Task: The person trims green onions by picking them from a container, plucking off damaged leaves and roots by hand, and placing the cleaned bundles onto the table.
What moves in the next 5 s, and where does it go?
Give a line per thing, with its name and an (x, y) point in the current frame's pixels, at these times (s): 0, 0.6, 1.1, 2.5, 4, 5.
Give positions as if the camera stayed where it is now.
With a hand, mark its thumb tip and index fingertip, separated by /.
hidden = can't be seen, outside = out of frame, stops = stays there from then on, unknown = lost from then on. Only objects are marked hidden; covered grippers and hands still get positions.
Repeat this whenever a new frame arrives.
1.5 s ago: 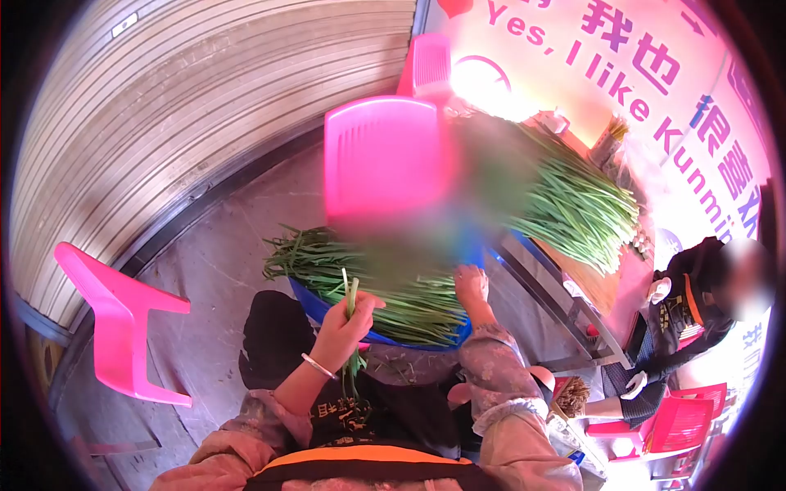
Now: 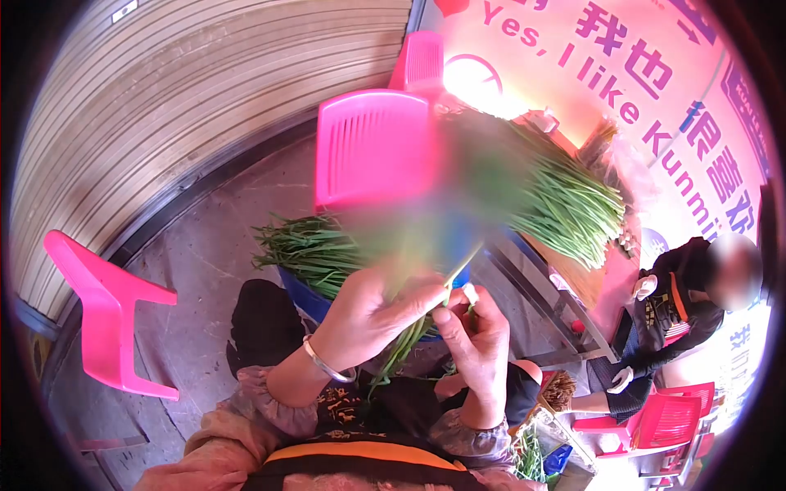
bunch of green onions: (411, 313) (400, 301) (342, 296) (399, 323) (349, 306) (411, 312)
left hand: (438, 292)/(441, 286) (425, 307)/(429, 311) (355, 268)/(368, 284) (439, 325)/(443, 327) (379, 288)/(387, 290) (445, 318)/(445, 300)
right hand: (433, 315)/(444, 299) (430, 304)/(439, 296) (607, 379)/(607, 374) (498, 296)/(492, 291) (491, 341)/(495, 327) (460, 311)/(474, 298)

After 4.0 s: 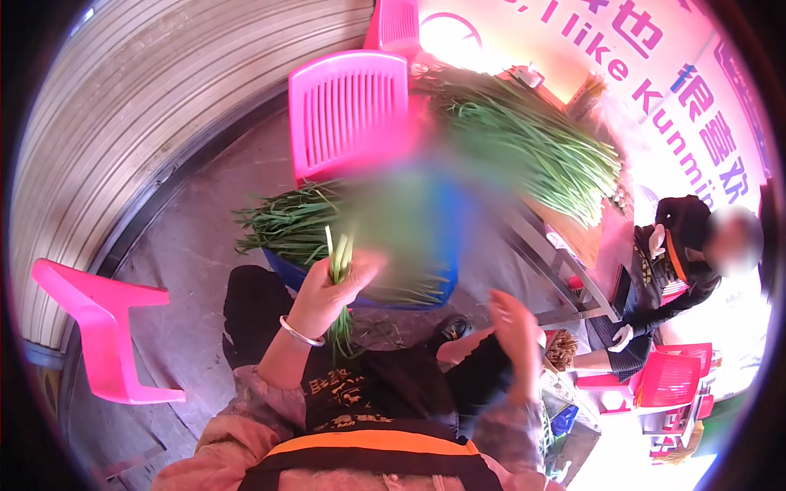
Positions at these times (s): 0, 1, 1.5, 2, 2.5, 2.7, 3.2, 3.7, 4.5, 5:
bunch of green onions: (340, 288) (409, 291) (404, 303) (380, 288) (393, 271) (389, 291) (343, 252) (367, 271) (345, 293) (417, 287)
left hand: (371, 265)/(379, 266) (447, 295)/(445, 275) (439, 307)/(445, 289) (415, 278)/(412, 276) (429, 280)/(420, 258) (428, 284)/(429, 276) (370, 219)/(368, 212) (399, 245)/(402, 240) (380, 271)/(381, 274) (448, 290)/(454, 272)
right hand: (493, 308)/(495, 292) (463, 287)/(477, 270) (465, 293)/(454, 279) (511, 233)/(502, 223) (443, 239)/(444, 246) (466, 242)/(460, 249) (633, 342)/(632, 338) (489, 300)/(490, 280) (470, 257)/(471, 261) (471, 293)/(487, 275)

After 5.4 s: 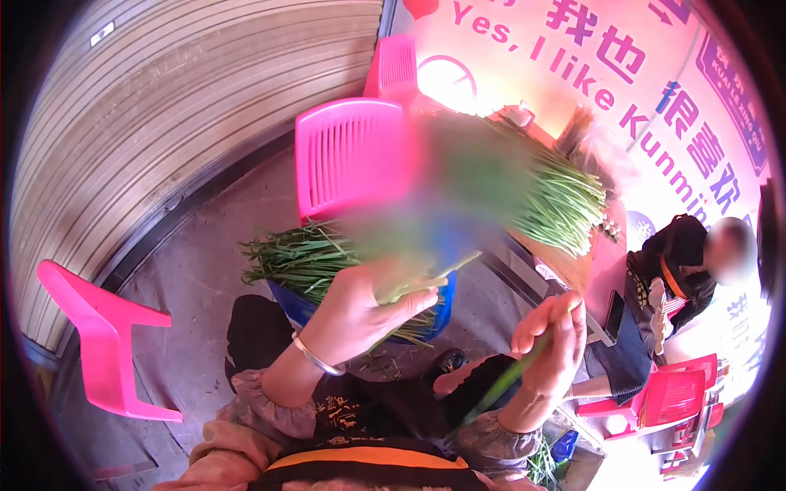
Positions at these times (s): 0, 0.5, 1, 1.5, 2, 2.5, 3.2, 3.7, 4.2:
bunch of green onions: (393, 292) (417, 324) (393, 328) (312, 303) (322, 313) (410, 321) (404, 312) (392, 320) (356, 316)
left hand: (434, 298)/(431, 290) (441, 335)/(433, 321) (437, 322)/(441, 327) (325, 271)/(344, 276) (350, 296)/(355, 292) (423, 325)/(424, 307) (437, 319)/(435, 305) (430, 316)/(432, 314) (388, 301)/(398, 307)
right hand: (565, 309)/(556, 313) (475, 310)/(474, 305) (499, 295)/(492, 287) (611, 369)/(605, 367) (428, 344)/(434, 335) (449, 314)/(458, 305) (445, 308)/(458, 307) (441, 304)/(451, 299) (579, 336)/(578, 333)

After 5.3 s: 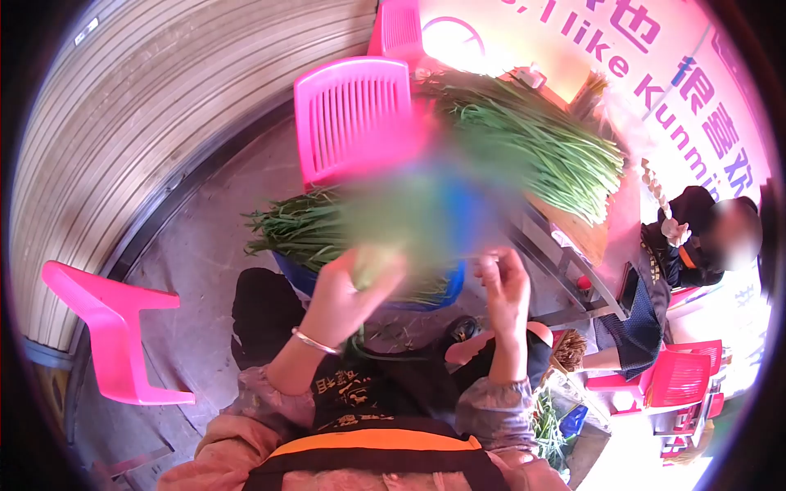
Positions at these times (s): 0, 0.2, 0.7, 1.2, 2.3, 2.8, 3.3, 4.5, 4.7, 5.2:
bunch of green onions: (366, 280) (421, 284) (415, 287) (389, 277) (384, 254) (370, 238) (382, 266) (322, 285) (322, 289) (350, 300)
left hand: (397, 274)/(400, 261) (450, 290)/(439, 273) (455, 287)/(444, 280) (432, 269)/(432, 269) (420, 194)/(424, 188) (395, 227)/(399, 226) (422, 258)/(429, 264) (344, 265)/(356, 257) (344, 269)/(355, 260) (385, 277)/(392, 273)
right hand: (484, 258)/(483, 257) (492, 279)/(494, 264) (457, 276)/(462, 252) (508, 237)/(493, 226) (455, 241)/(451, 227) (503, 239)/(496, 244) (437, 247)/(438, 243) (443, 286)/(445, 285) (438, 286)/(442, 283) (585, 275)/(575, 263)

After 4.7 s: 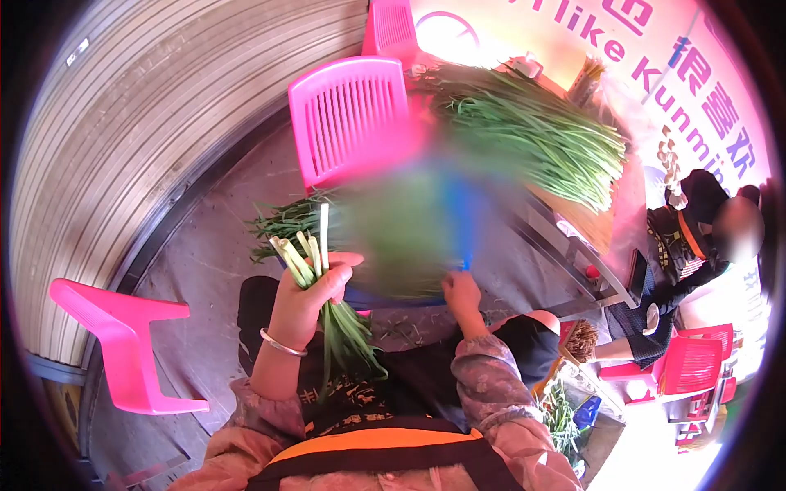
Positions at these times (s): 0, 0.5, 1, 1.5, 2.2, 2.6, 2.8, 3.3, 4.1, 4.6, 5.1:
bunch of green onions: (323, 292) (350, 302) (329, 300) (345, 296) (340, 298) (387, 279) (396, 279) (390, 268) (381, 294) (376, 286) (374, 288)
small handful of green onion stalks: hidden (514, 296) (497, 285) (483, 276) (460, 314) (466, 289) (471, 291) (476, 305) (491, 295) (450, 290) (456, 291)
left hand: (343, 272)/(355, 261) (385, 278)/(392, 273) (353, 277)/(361, 272) (370, 274)/(378, 271) (366, 276)/(373, 272) (416, 289)/(414, 267) (430, 280)/(422, 267) (414, 262)/(401, 257) (420, 277)/(430, 280) (399, 248)/(407, 243) (408, 252)/(415, 250)
right hand: (444, 283)/(448, 279) (590, 266)/(579, 253) (433, 284)/(437, 276) (520, 246)/(506, 252) (448, 272)/(455, 270) (454, 260)/(468, 259) (456, 256)/(470, 256) (469, 273)/(471, 280) (496, 242)/(492, 242) (424, 261)/(428, 253) (435, 259)/(435, 257)

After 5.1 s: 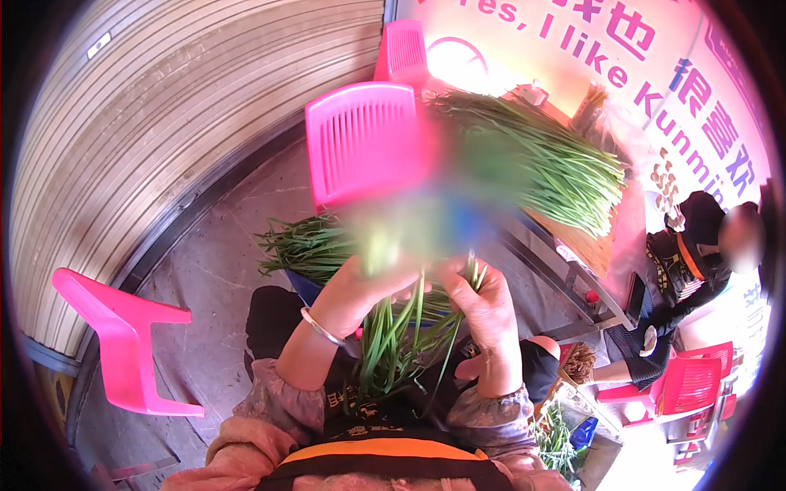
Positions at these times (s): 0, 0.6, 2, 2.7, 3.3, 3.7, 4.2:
bunch of green onions: (384, 301) (391, 301) (327, 301) (404, 298) (400, 295) (421, 304) (374, 296)
left hand: (417, 269)/(423, 268) (419, 273)/(425, 270) (344, 277)/(355, 260) (429, 303)/(429, 286) (434, 283)/(439, 282) (443, 304)/(438, 293) (404, 278)/(406, 277)
right hand: (442, 276)/(441, 275) (430, 284)/(430, 278) (441, 315)/(445, 312) (484, 284)/(475, 289) (652, 426)/(686, 385) (493, 291)/(482, 292) (546, 284)/(534, 269)

